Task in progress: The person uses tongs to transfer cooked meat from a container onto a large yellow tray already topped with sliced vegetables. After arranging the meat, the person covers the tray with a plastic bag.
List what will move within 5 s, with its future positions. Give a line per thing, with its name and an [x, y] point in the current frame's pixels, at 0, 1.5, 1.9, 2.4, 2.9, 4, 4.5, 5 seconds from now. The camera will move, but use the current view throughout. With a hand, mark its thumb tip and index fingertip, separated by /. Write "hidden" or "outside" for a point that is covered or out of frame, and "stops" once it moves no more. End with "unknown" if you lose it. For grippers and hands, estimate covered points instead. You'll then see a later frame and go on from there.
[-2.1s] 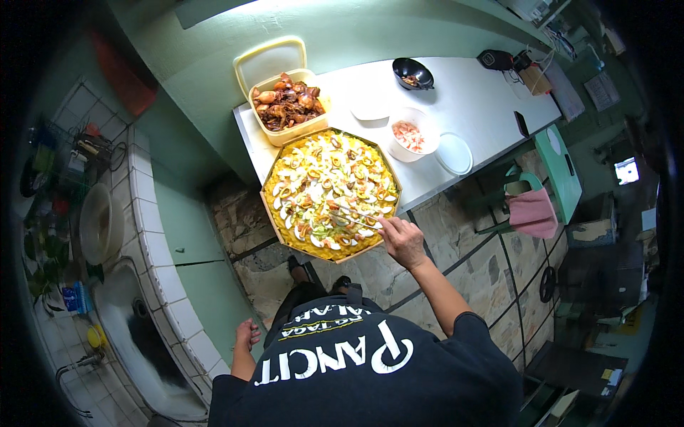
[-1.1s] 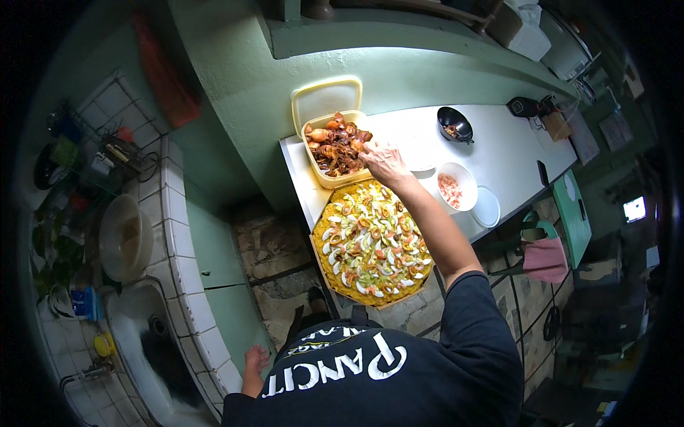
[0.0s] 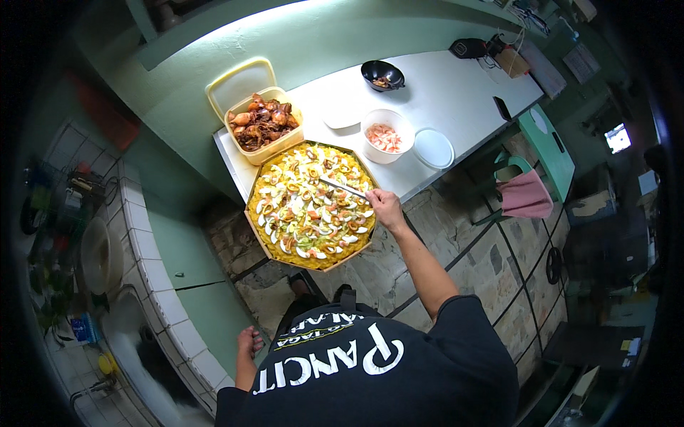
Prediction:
metal tongs: [345, 188] [279, 134] [273, 119] [376, 190] [373, 233] [349, 195] [271, 132] [259, 129]
left hand: [252, 327]/[254, 327] [241, 332]/[242, 332] [242, 335]/[244, 335] [252, 332]/[254, 332] [259, 335]/[261, 336] [259, 341]/[261, 342] [244, 337]/[247, 338] [235, 328]/[237, 328]
right hand: [369, 193]/[370, 197] [288, 125]/[296, 127] [286, 120]/[296, 124] [402, 196]/[400, 195] [397, 235]/[396, 233] [380, 208]/[378, 203] [280, 130]/[288, 129] [272, 124]/[277, 124]

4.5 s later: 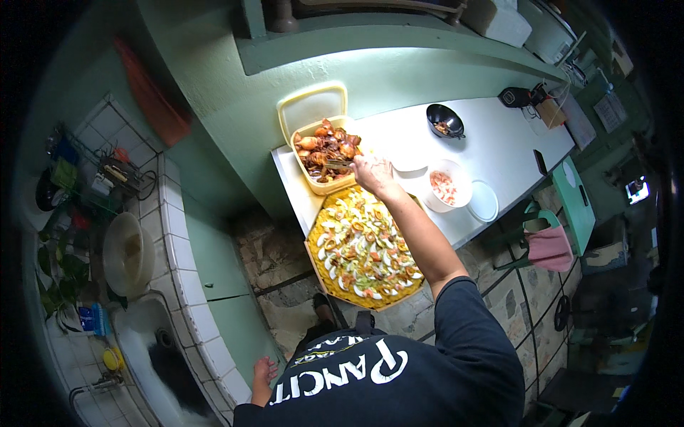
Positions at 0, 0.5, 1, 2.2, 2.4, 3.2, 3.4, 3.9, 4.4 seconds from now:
metal tongs: [343, 164] [332, 159] [412, 170] [434, 255] [433, 222] [365, 154] [353, 152] [333, 146] [338, 150]
left hand: [268, 355]/[269, 356] [260, 345]/[261, 345] [275, 348]/[276, 348] [312, 370]/[313, 369] [309, 368]/[311, 367] [286, 370]/[286, 367] [279, 362]/[279, 361] stops
right hand: [353, 165]/[360, 164] [346, 157]/[351, 158] [436, 179]/[433, 181] [457, 251]/[455, 251] [457, 224]/[453, 225] [381, 147]/[382, 146] [370, 151]/[373, 149] [345, 137]/[346, 139] [343, 152]/[343, 153]

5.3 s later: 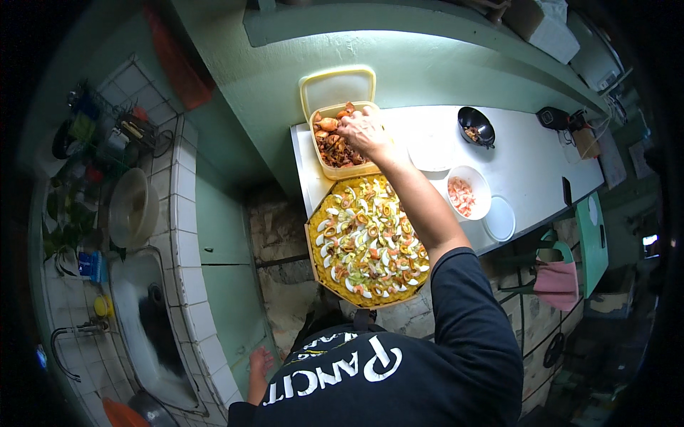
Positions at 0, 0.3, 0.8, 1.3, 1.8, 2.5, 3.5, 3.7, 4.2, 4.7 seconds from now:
metal tongs: [338, 130] [380, 139] [401, 213] [351, 156] [347, 151] [405, 171] [346, 156] [338, 157] [341, 156] [388, 149]
left hand: [262, 345]/[263, 345] [270, 354]/[270, 352] [272, 342]/[274, 341] [274, 351]/[275, 351] [267, 344]/[268, 343] [277, 353]/[278, 353] [270, 346]/[273, 344] [264, 344]/[266, 343] [262, 327]/[261, 325] [265, 336]/[267, 336]
right hand: [349, 130]/[348, 131] [406, 144]/[407, 143] [417, 217]/[422, 216] [362, 154]/[366, 155] [358, 149]/[362, 151] [428, 182]/[428, 183] [359, 157]/[365, 158] [347, 154]/[354, 157] [350, 156]/[356, 157] [405, 158]/[407, 159]

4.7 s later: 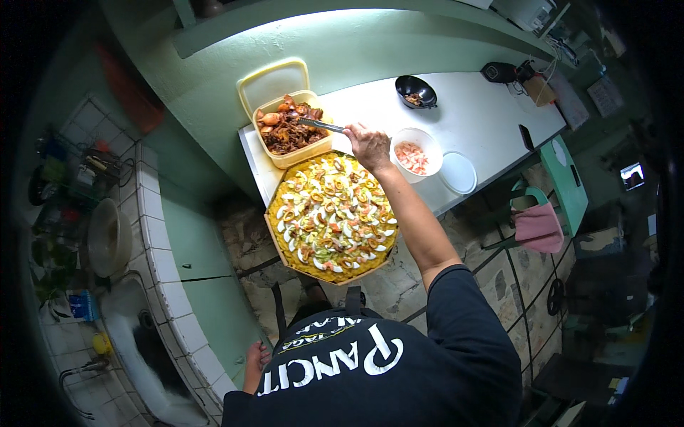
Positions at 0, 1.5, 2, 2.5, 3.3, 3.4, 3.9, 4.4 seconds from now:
metal tongs: [326, 126] [348, 243] [350, 227] [300, 132] [295, 116] [305, 116] [420, 195] [384, 224]
left hand: [258, 340]/[261, 340] [272, 347]/[272, 346] [269, 345]/[270, 345] [274, 350]/[276, 351] [262, 348]/[262, 345] [263, 349]/[264, 348] [268, 338]/[269, 338] [280, 345]/[281, 346]
right hand: [344, 130]/[347, 131] [373, 238]/[372, 233] [377, 225]/[378, 221] [312, 131]/[321, 134] [314, 113]/[313, 111] [322, 114]/[325, 114] [444, 203]/[443, 203] [409, 225]/[410, 225]

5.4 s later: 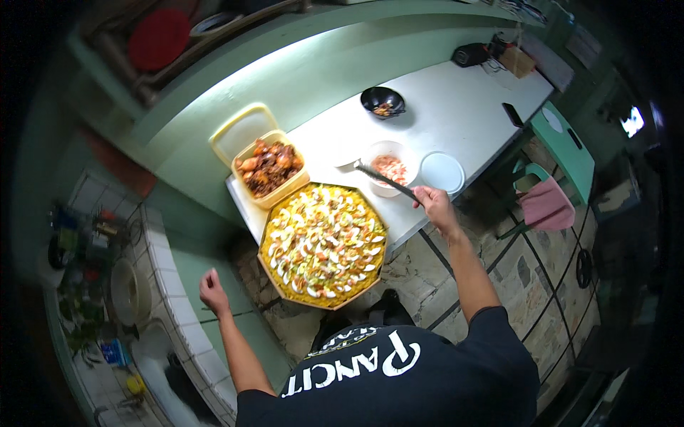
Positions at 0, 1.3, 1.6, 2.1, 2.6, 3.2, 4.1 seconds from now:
metal tongs: [388, 181] [359, 138] [358, 132] stops
square yellow-rimmed container lid: [242, 130] [242, 130] [242, 130] [237, 134] [258, 164] [253, 167] [253, 167]
round translucent plastic lid: [440, 173] [440, 173] [440, 173] [440, 165] [394, 149] [389, 142] [389, 142]
left hand: [215, 273]/[215, 274] [333, 154]/[336, 142] [278, 118]/[269, 104] [228, 123]/[225, 119] [282, 179]/[284, 169] [271, 188]/[269, 180] [258, 265]/[266, 261]
right hand: [416, 187]/[415, 200] [373, 142]/[364, 142] [406, 140]/[402, 139] [450, 153]/[453, 153] [399, 192]/[389, 183] [390, 215]/[384, 212] [364, 207]/[364, 216]

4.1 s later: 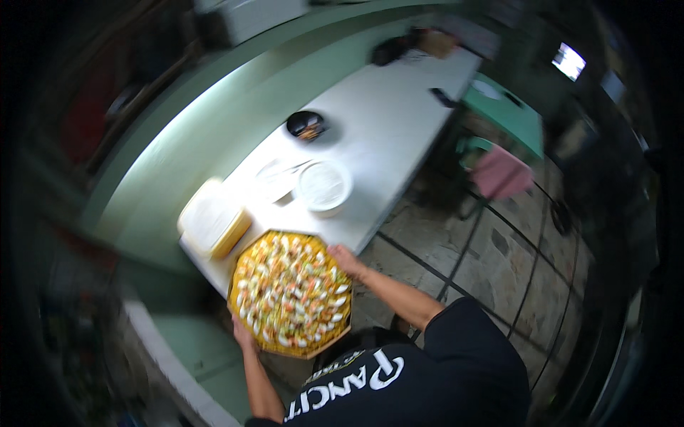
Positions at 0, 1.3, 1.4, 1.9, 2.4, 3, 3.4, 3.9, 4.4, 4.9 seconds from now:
octagonal tray of yellow noodles with toppings: [291, 292] [297, 286] [303, 285] [319, 279] [311, 284] [314, 284] [319, 278] stops
thin clear plastic bag: hidden hidden hidden [274, 8] [274, 8] [274, 8] [274, 8] [274, 8] [275, 10] [227, 16]
left hand: [233, 316]/[240, 310] [245, 247]/[260, 248] [256, 232]/[272, 233] [273, 224]/[288, 226] [267, 224]/[282, 225] [267, 227]/[283, 228] [271, 230]/[277, 232] [225, 221]/[228, 220] [217, 223]/[218, 222] [214, 219]/[217, 217]
right hand: [327, 246]/[328, 254] [367, 300]/[360, 294] [377, 312]/[374, 303] [388, 310]/[392, 299] [382, 316]/[382, 303] [386, 311]/[393, 301] [392, 308]/[394, 310] [330, 60]/[339, 71] [304, 4]/[309, 0] outside

